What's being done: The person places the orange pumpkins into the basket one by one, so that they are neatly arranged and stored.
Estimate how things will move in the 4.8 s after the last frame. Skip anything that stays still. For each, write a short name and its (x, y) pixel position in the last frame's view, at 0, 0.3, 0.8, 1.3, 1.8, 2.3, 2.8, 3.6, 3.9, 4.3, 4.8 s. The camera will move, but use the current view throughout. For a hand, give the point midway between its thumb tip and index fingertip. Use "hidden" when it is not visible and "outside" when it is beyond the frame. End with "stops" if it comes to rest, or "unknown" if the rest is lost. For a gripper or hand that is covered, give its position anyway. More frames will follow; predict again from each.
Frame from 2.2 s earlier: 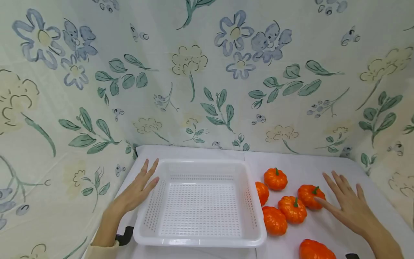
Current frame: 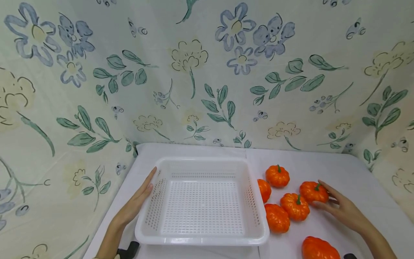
small orange pumpkin: (314, 194) (316, 189) (303, 172) (266, 161) (227, 165) (195, 173) (180, 186) (175, 189) stops
right hand: (320, 191) (322, 188) (311, 172) (273, 158) (233, 162) (200, 172) (184, 184) (178, 187) (179, 186) (184, 184) (234, 159)

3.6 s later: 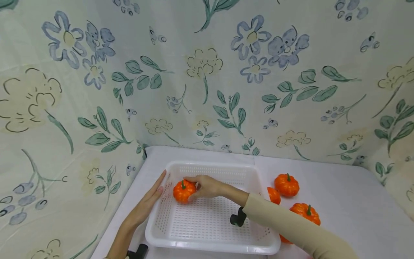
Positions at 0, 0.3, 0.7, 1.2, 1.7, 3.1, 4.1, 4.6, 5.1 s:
small orange pumpkin: (287, 185) (287, 185) (287, 185) (287, 185) (287, 185) (286, 185) (278, 167) (249, 172) (224, 178)
right hand: (188, 190) (188, 189) (194, 188) (245, 164) (302, 166) (291, 183) (282, 166) (253, 171) (228, 176)

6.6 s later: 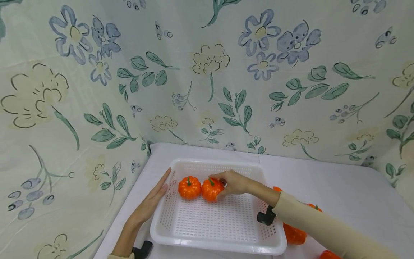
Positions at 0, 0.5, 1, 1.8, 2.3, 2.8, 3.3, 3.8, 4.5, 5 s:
small orange pumpkin: (314, 209) (314, 209) (314, 209) (314, 209) (314, 209) (314, 219) (316, 217) (315, 195) (278, 170) (252, 177)
right hand: (215, 189) (218, 184) (253, 164) (311, 195) (318, 212) (316, 214) (321, 213) (320, 194) (283, 169) (256, 176)

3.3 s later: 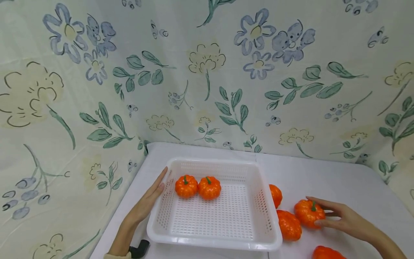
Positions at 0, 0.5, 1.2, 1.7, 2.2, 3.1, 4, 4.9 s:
small orange pumpkin: (309, 214) (308, 192) (272, 168) (247, 175) (236, 185) (233, 191) stops
right hand: (316, 210) (314, 191) (278, 167) (252, 174) (239, 185) (236, 190) (282, 177) (321, 240)

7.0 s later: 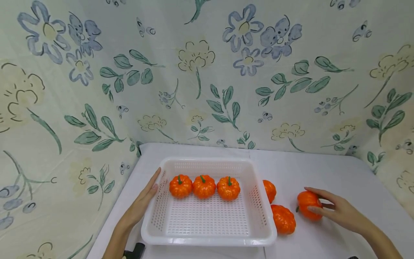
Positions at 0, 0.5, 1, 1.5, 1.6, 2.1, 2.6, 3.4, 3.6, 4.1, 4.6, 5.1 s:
small orange pumpkin: (310, 205) (304, 201) (309, 205) (310, 204) (310, 205) (313, 210) (310, 203) (287, 172) (274, 171) (227, 172) (191, 195) (174, 217)
right hand: (310, 199) (310, 196) (314, 200) (316, 202) (317, 203) (317, 206) (315, 200) (292, 173) (279, 170) (232, 172) (195, 194) (176, 214)

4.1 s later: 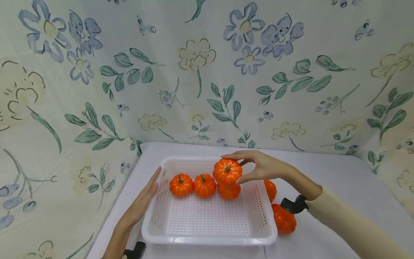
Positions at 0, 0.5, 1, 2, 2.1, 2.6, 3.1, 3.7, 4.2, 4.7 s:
small orange pumpkin: (228, 171) (191, 194) (174, 217) stops
small orange pumpkin: (270, 190) (270, 190) (270, 190) (270, 190) (270, 190) (270, 190) (270, 190) (272, 189) (280, 184) (286, 183)
right hand: (233, 171) (195, 193) (177, 214) (196, 192) (208, 183) (270, 170) (274, 183) (270, 186) (283, 181) (289, 182)

